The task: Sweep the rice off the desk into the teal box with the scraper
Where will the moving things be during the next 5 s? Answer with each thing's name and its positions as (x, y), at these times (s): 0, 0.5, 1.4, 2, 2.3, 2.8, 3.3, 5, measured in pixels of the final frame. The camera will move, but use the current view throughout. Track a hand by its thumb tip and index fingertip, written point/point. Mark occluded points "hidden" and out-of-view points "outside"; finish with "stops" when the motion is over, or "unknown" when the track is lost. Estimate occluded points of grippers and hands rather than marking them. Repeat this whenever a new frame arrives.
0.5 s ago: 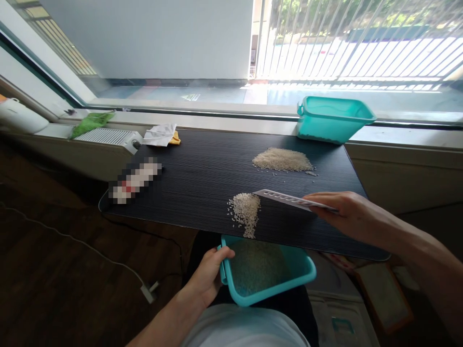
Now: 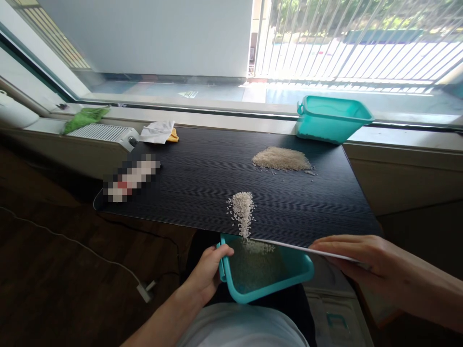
white slotted scraper: (302, 218) (309, 241) (295, 248) (275, 197) (284, 233) (277, 198) (249, 217) hidden
teal plastic box: (265, 267) (265, 267) (254, 263) (253, 261) (252, 262) (249, 261) (244, 259) hidden
small pile of rice: (244, 208) (242, 208) (237, 209) (238, 210) (234, 212) (232, 213) (229, 227) hidden
left hand: (233, 250)/(232, 249) (233, 249)/(231, 249) (223, 248)/(221, 248) (221, 249)/(219, 248) (221, 248)/(221, 246) (217, 249)/(218, 247) (216, 248)/(215, 245) unknown

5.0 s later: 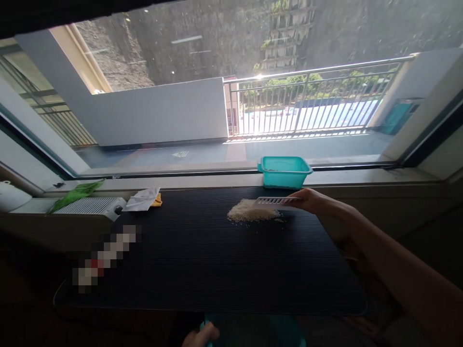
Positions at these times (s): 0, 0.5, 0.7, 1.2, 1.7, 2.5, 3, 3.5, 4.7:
white slotted scraper: hidden (258, 204) (254, 209) (242, 232) (237, 216) (229, 224) (233, 247) (287, 217) (290, 239)
teal plastic box: hidden hidden (256, 343) outside outside outside outside outside outside
large pile of rice: (252, 211) (253, 214) (252, 219) (242, 240) (241, 251) (238, 251) (231, 257) (235, 255) (246, 263)

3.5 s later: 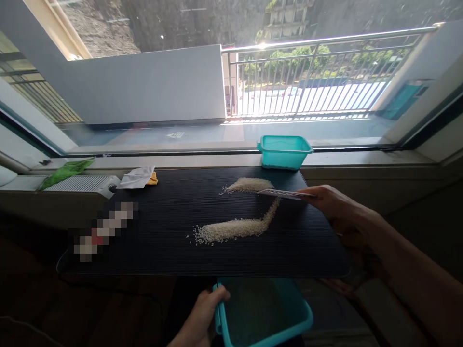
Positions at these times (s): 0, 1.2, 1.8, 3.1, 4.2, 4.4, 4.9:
white slotted scraper: (285, 195) (287, 215) (267, 209) hidden (315, 234) (327, 260) (330, 255)
teal plastic box: (263, 310) (289, 320) (287, 322) (260, 311) (293, 317) (303, 319) (302, 322)
large pile of rice: (233, 229) (242, 236) (244, 238) hidden (238, 246) (234, 247) (234, 246)
left hand: (227, 289)/(220, 292) (248, 295)/(244, 295) (243, 297)/(240, 297) (223, 294)/(222, 293) (254, 290)/(249, 293) (263, 291)/(258, 293) (259, 295)/(258, 297)
right hand: (299, 196)/(291, 197) (309, 220)/(293, 218) (282, 206)/(272, 207) unknown

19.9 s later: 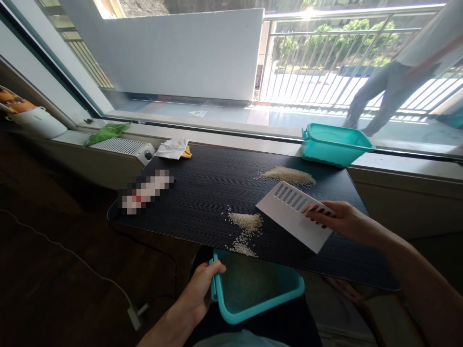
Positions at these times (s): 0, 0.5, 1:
white slotted scraper: (297, 215) (291, 260) (293, 238)
right hand: (304, 212)/(300, 214) (303, 254)/(298, 261) (304, 238)/(297, 240)

